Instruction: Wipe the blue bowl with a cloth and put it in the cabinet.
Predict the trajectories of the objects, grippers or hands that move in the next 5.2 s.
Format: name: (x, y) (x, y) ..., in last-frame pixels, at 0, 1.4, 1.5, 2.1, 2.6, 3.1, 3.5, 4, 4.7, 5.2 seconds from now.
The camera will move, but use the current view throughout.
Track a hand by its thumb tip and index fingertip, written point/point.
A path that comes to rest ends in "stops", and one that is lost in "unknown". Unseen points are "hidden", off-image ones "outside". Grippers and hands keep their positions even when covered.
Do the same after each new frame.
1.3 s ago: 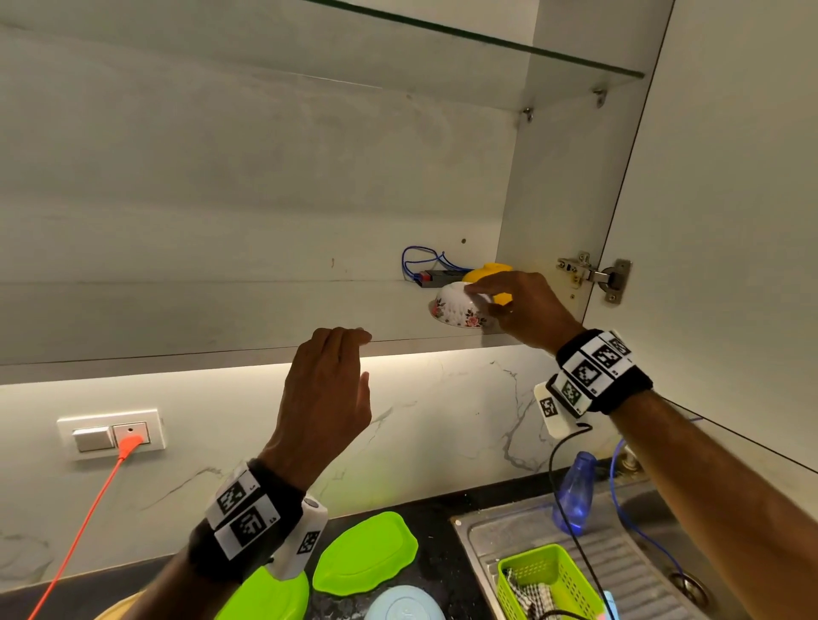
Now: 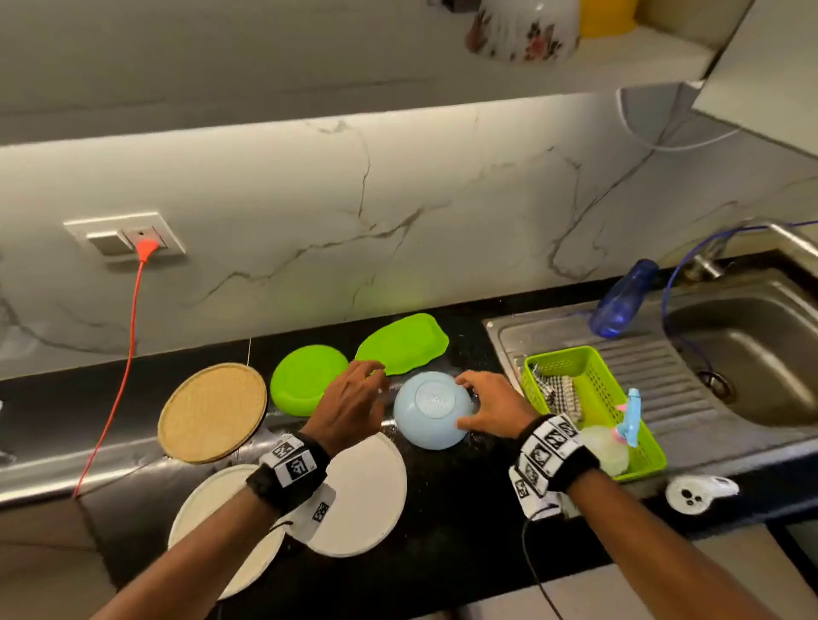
light blue bowl: (432, 409) (435, 408) (437, 411) (453, 441) (470, 461) (475, 461) (482, 462) (490, 471) (445, 488) (441, 459)
checkered cloth: (559, 394) (559, 394) (559, 394) (559, 394) (559, 394) (546, 379) (557, 374) (511, 412) (450, 457) (461, 445)
left hand: (379, 403)/(383, 395) (398, 440)/(395, 431) (412, 442)/(403, 434) (434, 473)/(427, 466) (448, 490)/(427, 436) (453, 488)/(431, 437) (457, 486)/(436, 436) (474, 496)/(446, 430) (454, 489)/(436, 432) (451, 500)/(436, 431)
right hand: (457, 426)/(456, 386) (431, 459)/(452, 384) (434, 462)/(457, 387) (450, 495)/(470, 419) (539, 377)/(544, 375) (532, 390)/(546, 397) (563, 373)/(567, 392) (504, 406)/(512, 401) (469, 506)/(437, 444) (473, 483)/(456, 435)

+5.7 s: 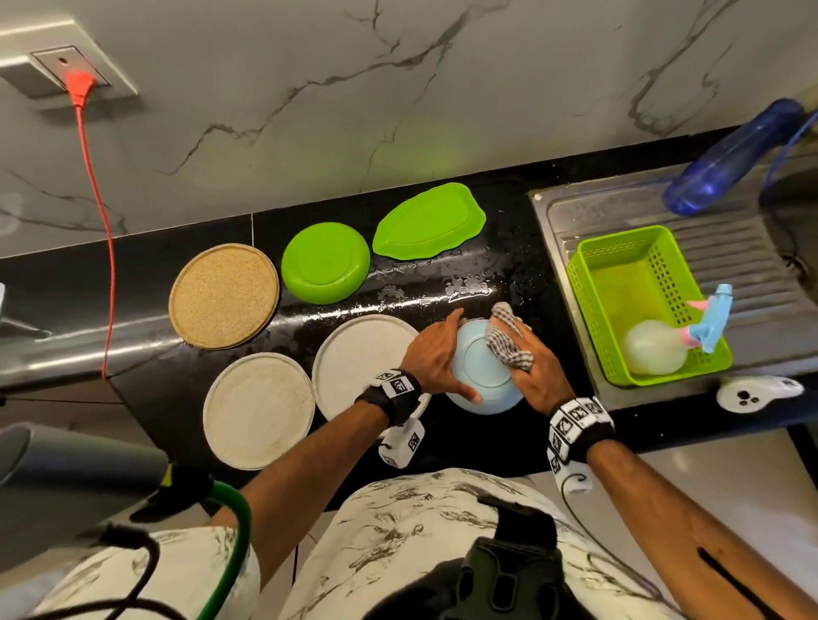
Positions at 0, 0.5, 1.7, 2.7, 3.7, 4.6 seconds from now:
light blue bowl: (483, 368) (485, 370) (477, 343) (484, 342) (533, 324) (473, 330)
checkered cloth: (507, 340) (502, 342) (510, 385) (520, 339) (507, 346) (536, 315)
left hand: (485, 395)/(457, 309) (482, 397)/(467, 324) (472, 382)/(460, 312) (481, 346)/(476, 317) (481, 308)/(493, 313) (457, 294)/(473, 291)
right hand: (508, 363)/(498, 321) (505, 364)/(493, 325) (494, 390)/(481, 344) (488, 388)/(512, 313) (477, 368)/(478, 316) (497, 312)/(493, 273)

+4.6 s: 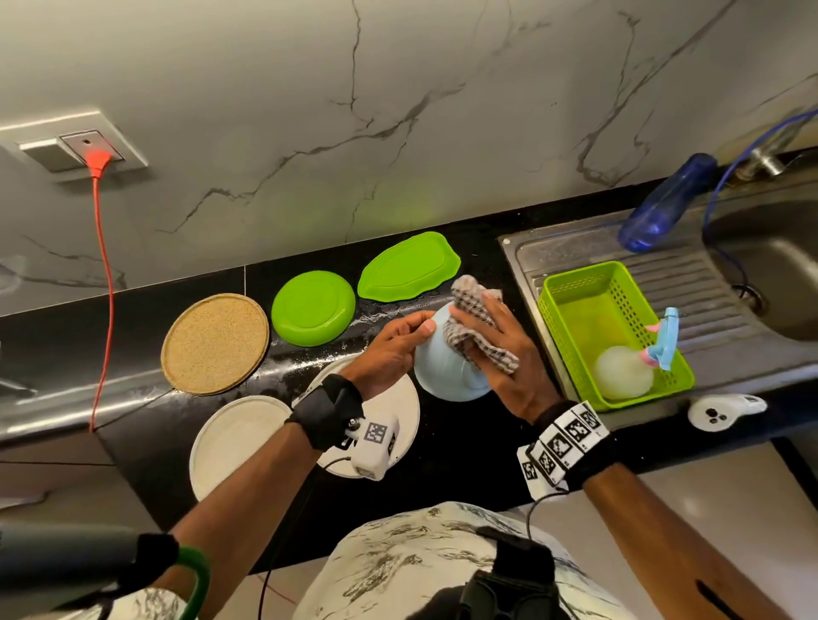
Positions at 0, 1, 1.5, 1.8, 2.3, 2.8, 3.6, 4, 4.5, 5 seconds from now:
light blue bowl: (449, 359) (459, 311) (456, 301) (437, 297) (455, 353) (446, 365) (429, 294) (429, 367) (423, 338) (433, 321)
checkered cloth: (476, 322) (525, 329) (485, 344) (454, 335) (489, 302) (469, 295) (429, 345) (446, 294) (478, 310) (501, 294)
left hand: (431, 326)/(447, 323) (414, 299)/(428, 293) (423, 304)/(434, 303) (442, 308)/(460, 308) (457, 325)/(469, 326) (443, 324)/(462, 327) (414, 286)/(441, 297) (411, 282)/(457, 301) (413, 293)/(436, 299) (394, 287)/(419, 284)
right hand: (467, 339)/(462, 305) (521, 318)/(524, 300) (470, 367)/(488, 315) (452, 360)/(445, 312) (475, 304)/(469, 294) (457, 285)/(446, 281) (415, 362)/(429, 305) (434, 302)/(428, 279) (455, 307)/(455, 288) (485, 275)/(461, 284)

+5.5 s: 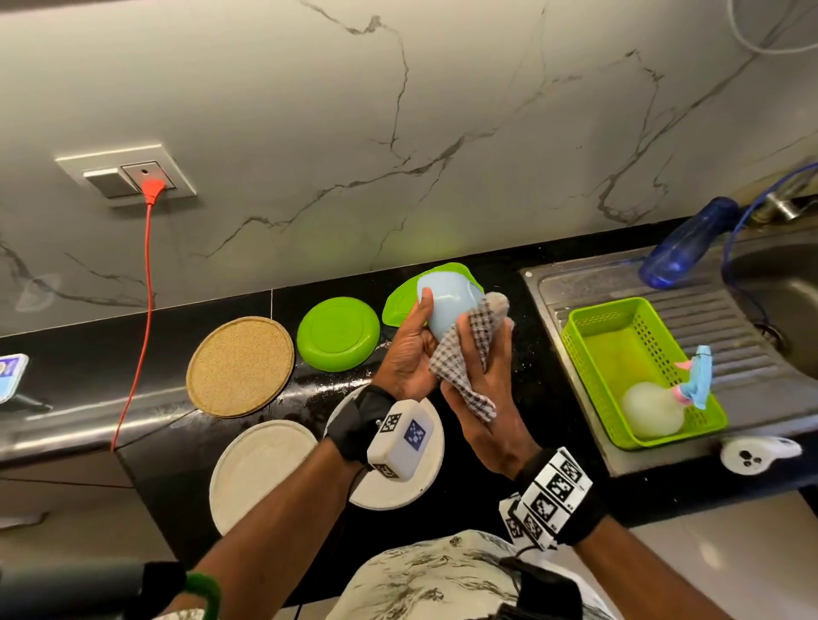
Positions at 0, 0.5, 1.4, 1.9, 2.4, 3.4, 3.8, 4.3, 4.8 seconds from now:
light blue bowl: (450, 304) (455, 335) (471, 348) (498, 357) (495, 359) (501, 320) (487, 336) (495, 311) (485, 323)
checkered cloth: (465, 354) (501, 340) (552, 345) (581, 338) (588, 312) (466, 343) (521, 344) (466, 337) (523, 327)
left hand: (437, 292)/(462, 308) (430, 304)/(460, 308) (501, 409)/(512, 391) (459, 326)/(436, 315) (466, 335)/(470, 334) (441, 314)/(455, 305) (450, 329)/(451, 294) (442, 312)/(441, 269) (448, 311)/(449, 270)
right hand: (442, 375)/(468, 318) (485, 353)/(488, 318) (506, 334)/(495, 343) (543, 331)/(523, 329) (566, 306)/(579, 303) (463, 379)/(447, 347) (519, 403)/(507, 373) (459, 366)/(442, 334) (546, 399)/(526, 364)

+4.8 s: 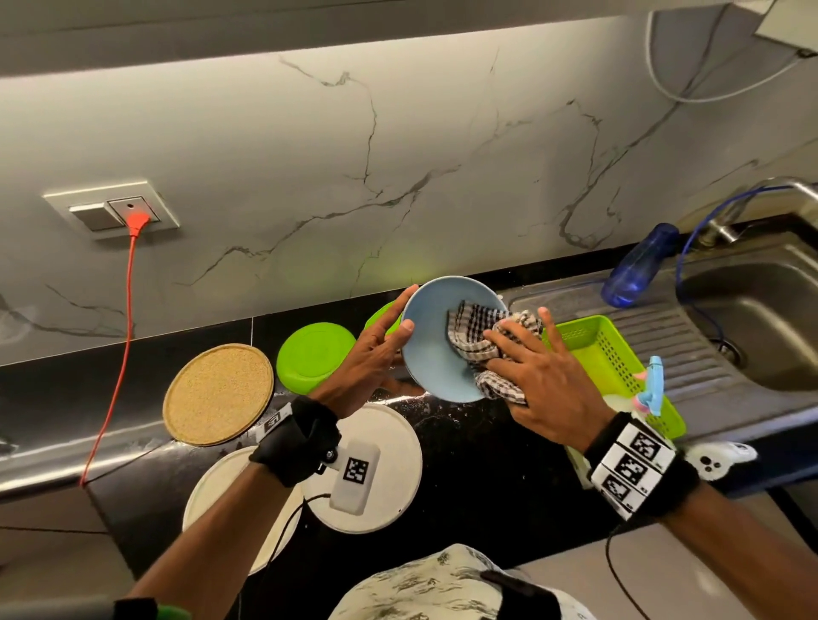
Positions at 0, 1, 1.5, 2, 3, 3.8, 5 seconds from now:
light blue bowl: (449, 337) (463, 323) (487, 366) (474, 371) (461, 356) (472, 368) (477, 329)
checkered cloth: (487, 343) (442, 375) (474, 351) (490, 327) (481, 361) (494, 327) (455, 370)
left hand: (414, 327)/(415, 290) (414, 332)/(407, 295) (456, 380)/(444, 317) (467, 380)/(450, 318) (448, 375)/(434, 311) (444, 376)/(430, 319) (428, 329)/(445, 333)
right hand: (510, 410)/(492, 377) (444, 408)/(434, 347) (455, 347)/(467, 333) (480, 333)/(485, 312) (478, 394)/(480, 374) (512, 320)/(493, 311) (441, 403)/(432, 374)

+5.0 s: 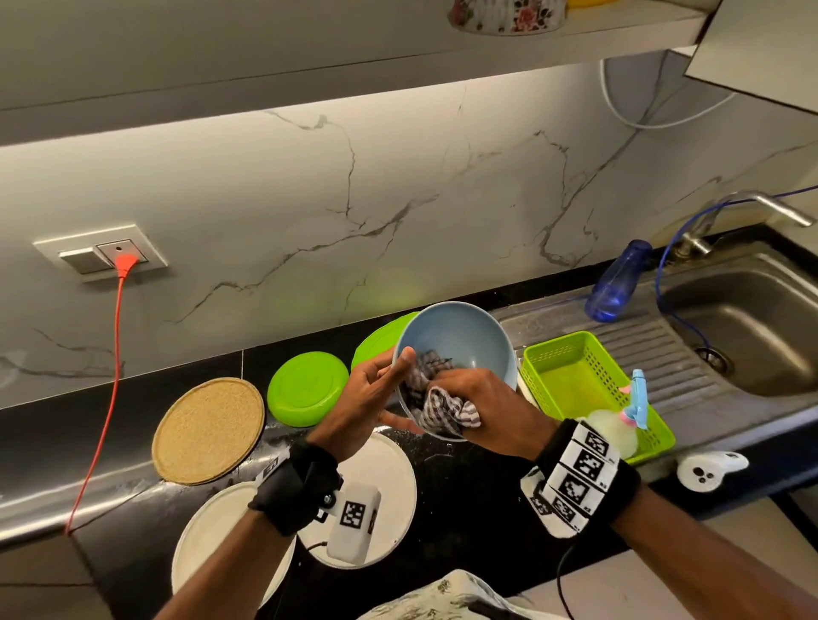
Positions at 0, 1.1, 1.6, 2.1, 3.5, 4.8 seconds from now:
light blue bowl: (458, 353) (449, 350) (451, 388) (439, 381) (425, 405) (424, 397)
checkered cloth: (438, 394) (459, 374) (455, 355) (434, 396) (455, 437) (539, 374)
left hand: (408, 356)/(427, 358) (421, 362)/(425, 347) (443, 385)/(420, 336) (418, 399)/(417, 374) (423, 387)/(409, 400) (401, 375)/(397, 388)
right hand: (426, 428)/(417, 399) (457, 381)/(449, 357) (459, 318)/(448, 325) (422, 376)/(412, 361) (448, 425)/(446, 412) (545, 384)/(544, 379)

